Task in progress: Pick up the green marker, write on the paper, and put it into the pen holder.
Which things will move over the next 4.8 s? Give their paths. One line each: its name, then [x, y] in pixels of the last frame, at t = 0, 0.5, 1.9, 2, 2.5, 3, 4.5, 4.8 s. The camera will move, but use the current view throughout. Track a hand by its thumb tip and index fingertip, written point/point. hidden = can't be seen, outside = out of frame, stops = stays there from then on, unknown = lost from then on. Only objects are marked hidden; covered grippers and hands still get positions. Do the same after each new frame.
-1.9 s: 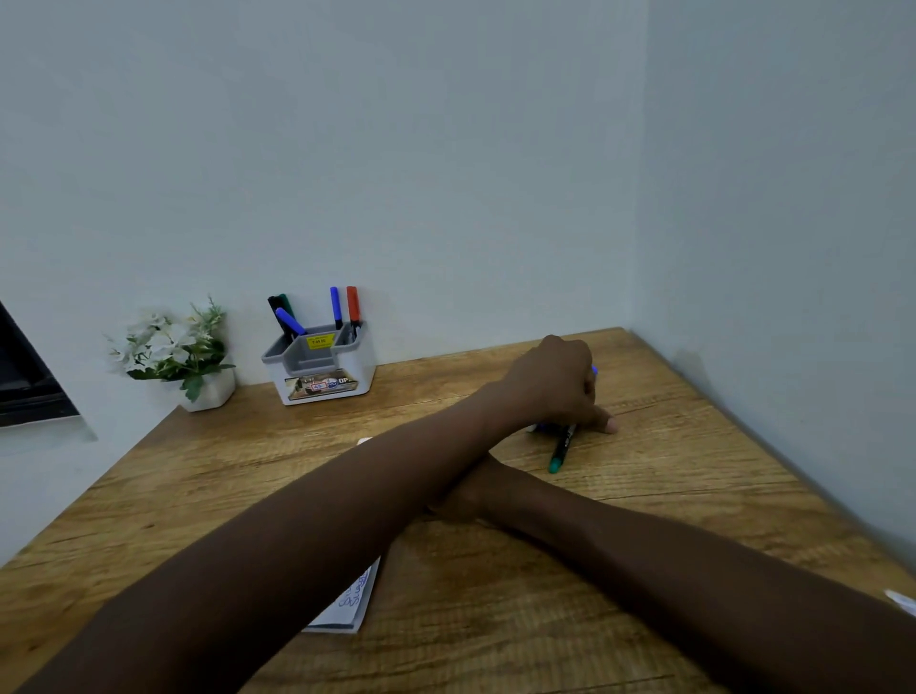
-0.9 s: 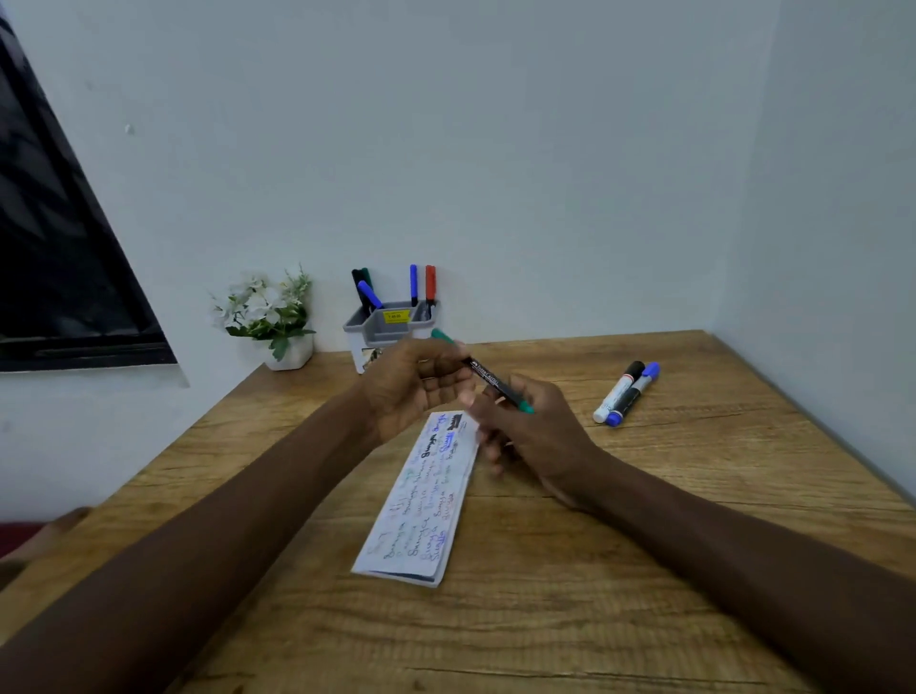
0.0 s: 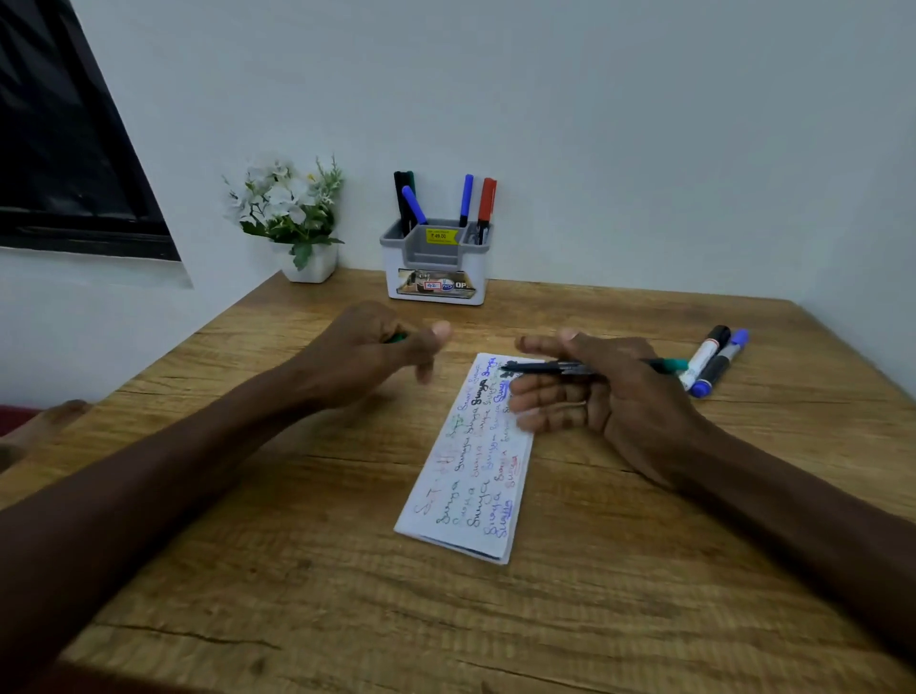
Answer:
green marker with black barrel: [590, 368] [576, 356] [574, 363] [574, 363] [574, 357] [576, 356] [587, 350] [569, 359]
left hand: [464, 335]/[438, 376] [501, 441]/[516, 405] [497, 439]/[513, 402] [497, 437]/[514, 401] [498, 437]/[513, 401] [497, 436]/[512, 399] [481, 372]/[493, 369] [482, 376]/[493, 353]
right hand: [558, 335]/[522, 362] [527, 417]/[537, 428] [521, 417]/[525, 423] [521, 417]/[524, 424] [521, 409]/[527, 418] [524, 406]/[529, 415] [575, 335]/[551, 351] [588, 351]/[572, 351]

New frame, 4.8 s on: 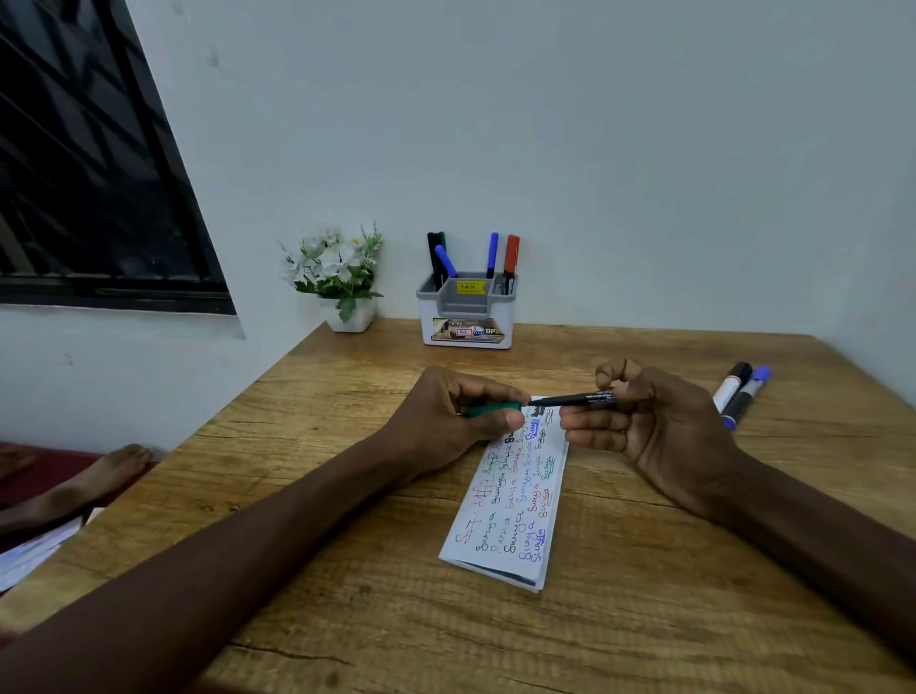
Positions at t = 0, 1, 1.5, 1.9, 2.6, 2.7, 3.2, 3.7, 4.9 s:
green marker with black barrel: [594, 399] [545, 377] [409, 248] [427, 260] [440, 255] stops
slim blue-capped marker: [447, 262] [447, 262] [447, 262] [447, 262] [447, 262] [447, 262] [450, 262] [488, 253] [486, 254]
left hand: [514, 417]/[524, 395] [505, 369]/[497, 349] [399, 236]/[392, 228] [432, 250]/[423, 257] [430, 258]/[430, 261] [432, 256]/[432, 257] [438, 262]/[438, 248] [474, 252]/[482, 234] [786, 395]/[745, 381]
right hand: [611, 391]/[597, 393] [578, 395]/[563, 397] [568, 420]/[557, 415] [563, 423]/[556, 419] [560, 424]/[552, 420] [561, 424]/[553, 421] [560, 427]/[553, 423] [559, 426]/[553, 424] [586, 434]/[575, 427]

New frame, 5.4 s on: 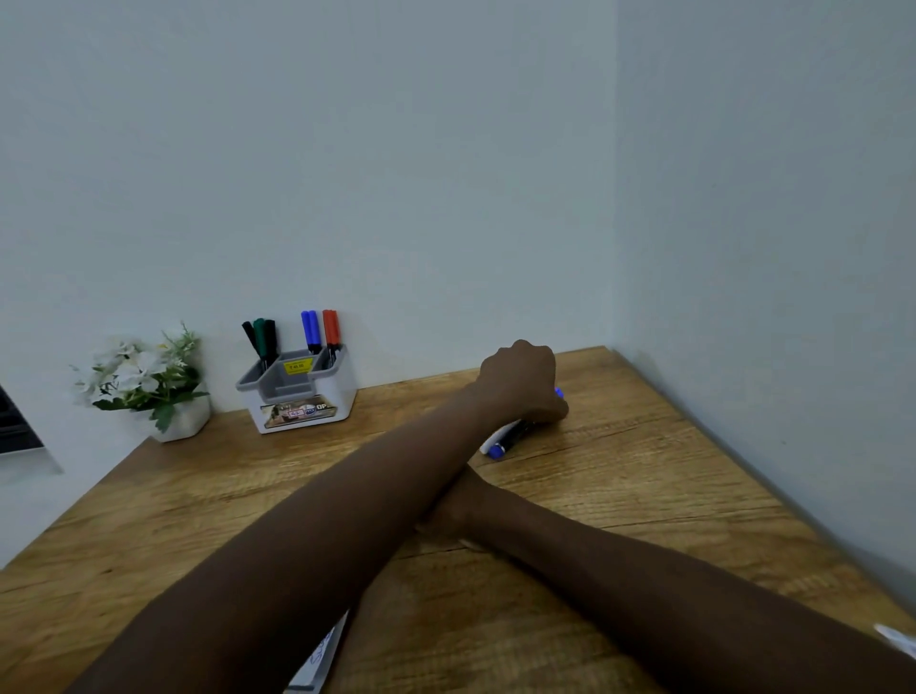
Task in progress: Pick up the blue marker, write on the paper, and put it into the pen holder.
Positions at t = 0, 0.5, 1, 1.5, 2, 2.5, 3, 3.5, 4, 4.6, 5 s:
blue marker with black and silver barrel: [524, 425] [481, 403] [339, 431] [394, 461] [439, 430] [401, 465] [377, 467] [380, 470] [378, 466] [381, 459] [385, 457]
left hand: [552, 405]/[538, 391] [503, 385]/[499, 388] [318, 420]/[320, 413] [355, 461]/[359, 490] [284, 418]/[275, 477] [344, 554]/[370, 498] stops

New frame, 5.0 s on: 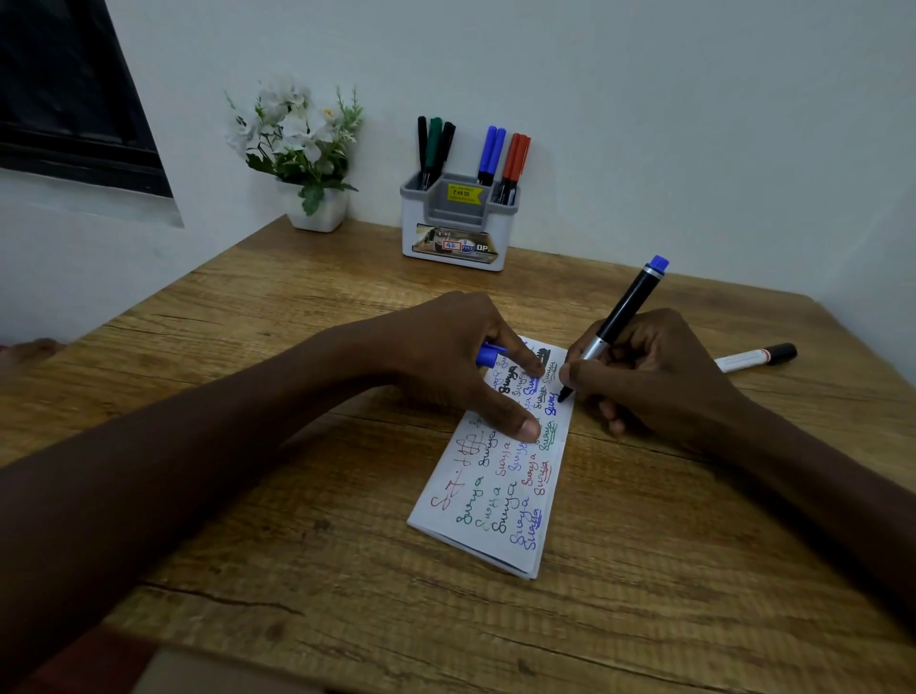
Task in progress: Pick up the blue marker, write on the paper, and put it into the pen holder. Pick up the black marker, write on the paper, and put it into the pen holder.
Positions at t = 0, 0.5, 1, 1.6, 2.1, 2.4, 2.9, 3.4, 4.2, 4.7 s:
blue marker with black and silver barrel: [615, 325] [619, 320] [613, 332] [648, 315] [627, 324] [585, 334] [575, 314] [437, 130] [491, 172] [491, 172]
left hand: [533, 414]/[549, 360] [533, 415]/[549, 361] [528, 415]/[545, 362] [516, 311]/[531, 342] [533, 346]/[528, 332] [529, 342]/[526, 332] [540, 309]/[536, 278] [430, 123]/[417, 98] [467, 173]/[462, 161] [640, 197]/[636, 189]
right hand: [566, 367]/[572, 377] [569, 356]/[576, 368] [564, 374]/[571, 384] [599, 322]/[602, 322] [635, 311]/[629, 318] [604, 337]/[589, 334] [598, 319]/[576, 308] [589, 333]/[584, 298] [577, 348]/[574, 310] [576, 350]/[569, 340]

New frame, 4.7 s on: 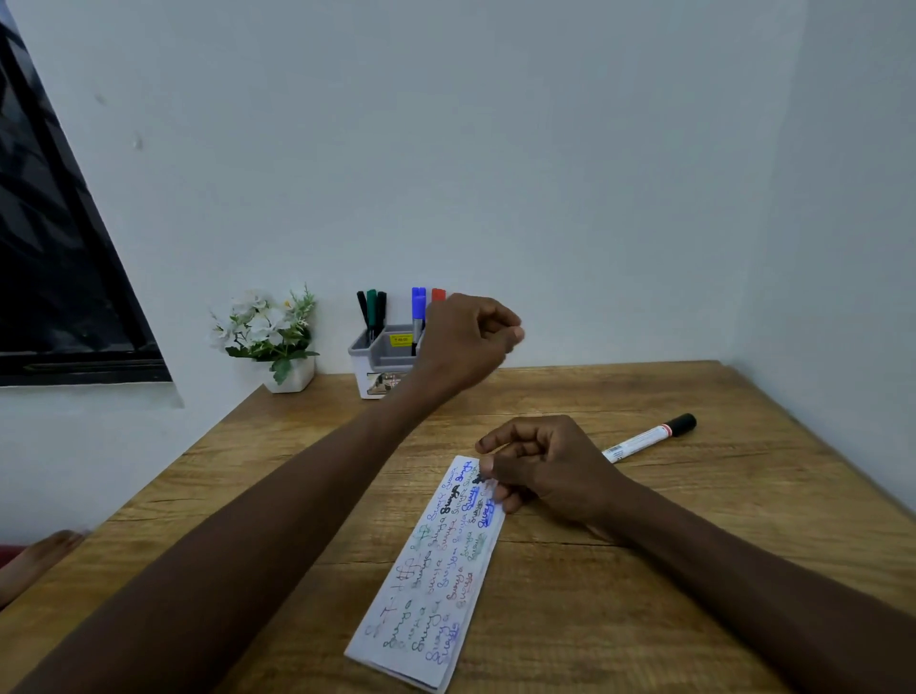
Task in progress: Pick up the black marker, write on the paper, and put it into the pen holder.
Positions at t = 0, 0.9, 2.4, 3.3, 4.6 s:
black marker with white barrel: [647, 439] [635, 419] [524, 451] [606, 395] [536, 443]
left hand: [516, 330]/[513, 324] [673, 409]/[666, 394] [490, 443]/[455, 491] [454, 407]/[424, 454] [478, 548]/[452, 496]
right hand: [483, 466]/[481, 456] [507, 485]/[503, 476] [492, 437]/[490, 486] [539, 392]/[538, 427] [501, 486]/[512, 491]

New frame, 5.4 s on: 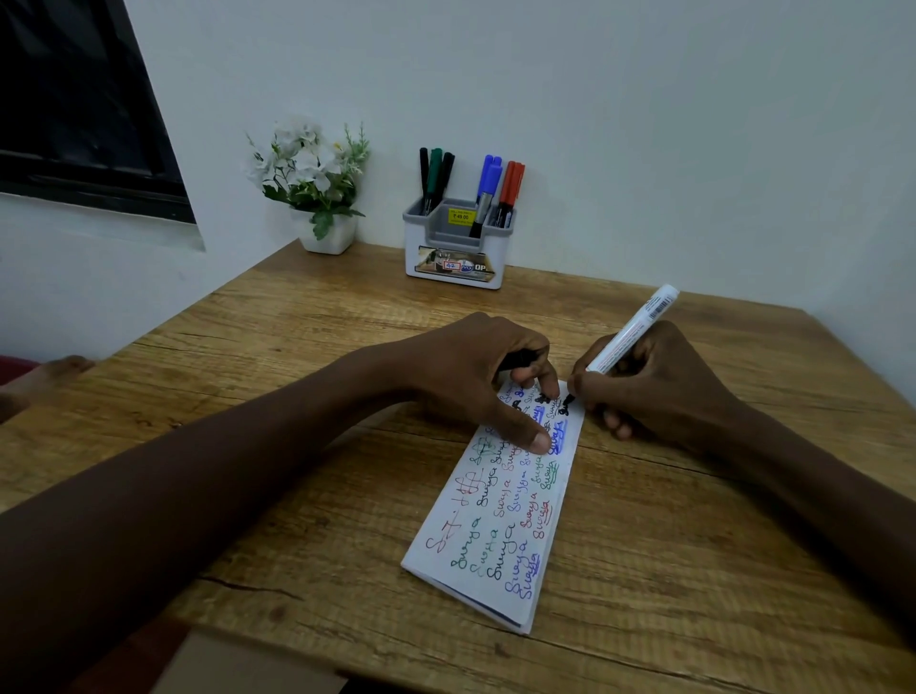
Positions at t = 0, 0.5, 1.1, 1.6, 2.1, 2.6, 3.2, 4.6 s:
black marker with white barrel: [624, 342] [626, 339] [626, 337] [622, 348] [645, 330] [634, 324] [583, 346] [444, 193]
folded paper with handwriting: [498, 504] [498, 504] [498, 504] [498, 504] [519, 488] stops
left hand: [542, 443]/[513, 388] [544, 442]/[517, 386] [540, 443]/[516, 386] [539, 440]/[514, 384] [538, 333]/[526, 375] [551, 360]/[550, 342] [539, 351]/[543, 331] [447, 180]/[437, 161]
right hand: [572, 378]/[582, 388] [579, 374]/[587, 386] [580, 368]/[586, 380] [576, 384]/[585, 396] [585, 349]/[601, 342] [647, 314]/[614, 317] [603, 352]/[588, 345] [593, 354]/[582, 338]

